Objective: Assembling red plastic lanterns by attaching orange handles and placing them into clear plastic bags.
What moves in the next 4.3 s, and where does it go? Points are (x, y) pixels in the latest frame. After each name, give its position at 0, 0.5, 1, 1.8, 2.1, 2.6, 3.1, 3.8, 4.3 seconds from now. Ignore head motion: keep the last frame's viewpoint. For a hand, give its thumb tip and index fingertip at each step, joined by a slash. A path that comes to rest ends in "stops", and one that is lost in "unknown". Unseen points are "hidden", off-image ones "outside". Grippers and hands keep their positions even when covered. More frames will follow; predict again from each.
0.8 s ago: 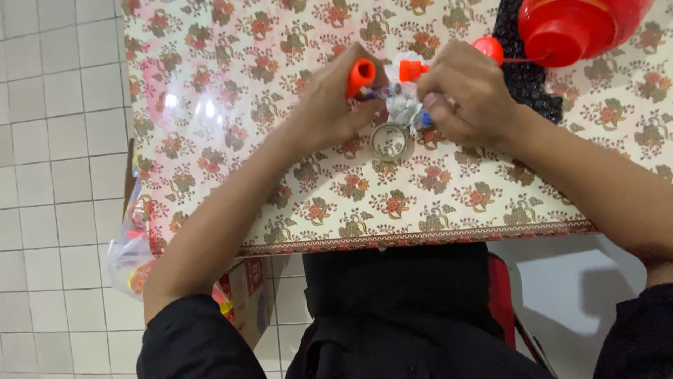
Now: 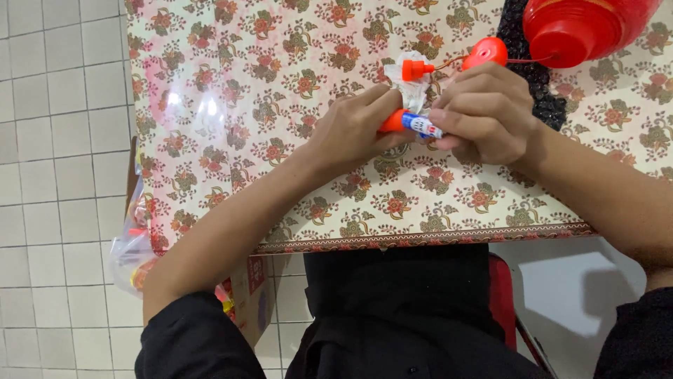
orange handle tube: (391, 123) (389, 118) (373, 102) (386, 84) (391, 95) (377, 89) (385, 91) (390, 80) (390, 82)
orange handle cap: (415, 69) (415, 69) (412, 71) (412, 80) (415, 92) (407, 85) (410, 88) (420, 73) (418, 76)
red-orange oval plastic piece: (486, 55) (486, 55) hidden hidden (489, 39) hidden hidden hidden hidden
left hand: (418, 132)/(391, 122) (420, 138)/(392, 120) (392, 103)/(380, 114) (394, 91)/(395, 75) (394, 99)/(397, 93) (401, 104)/(385, 73) (403, 102)/(389, 81) (386, 80)/(380, 83) (388, 84)/(372, 92)
right hand: (437, 146)/(434, 115) (433, 150)/(478, 120) (431, 71)/(420, 69) (417, 78)/(421, 75) (410, 89)/(415, 93) (409, 91)/(420, 81) (415, 94)/(417, 87) (420, 71)/(432, 59) (418, 73)/(431, 63)

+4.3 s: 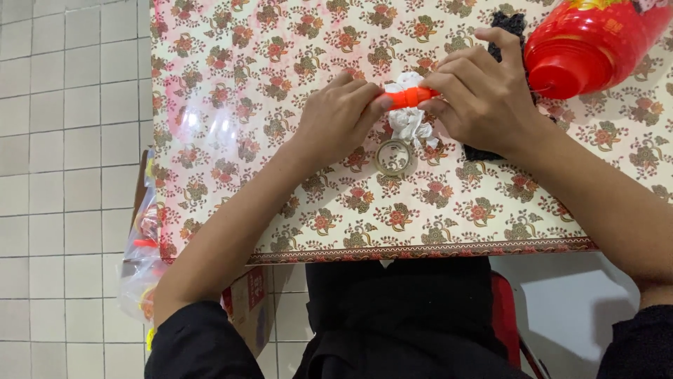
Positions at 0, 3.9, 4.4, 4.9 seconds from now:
orange handle tube: (391, 101) (346, 67) (349, 75) (380, 86)
orange handle cap: (417, 96) (369, 27) (381, 63) (408, 77)
red plastic lantern: (591, 44) hidden hidden (496, 10)
red-orange oval plastic piece: hidden hidden (421, 41) (437, 40)
left hand: (390, 103)/(375, 110) (346, 56)/(370, 57) (367, 78)/(363, 63) (384, 95)/(385, 68)

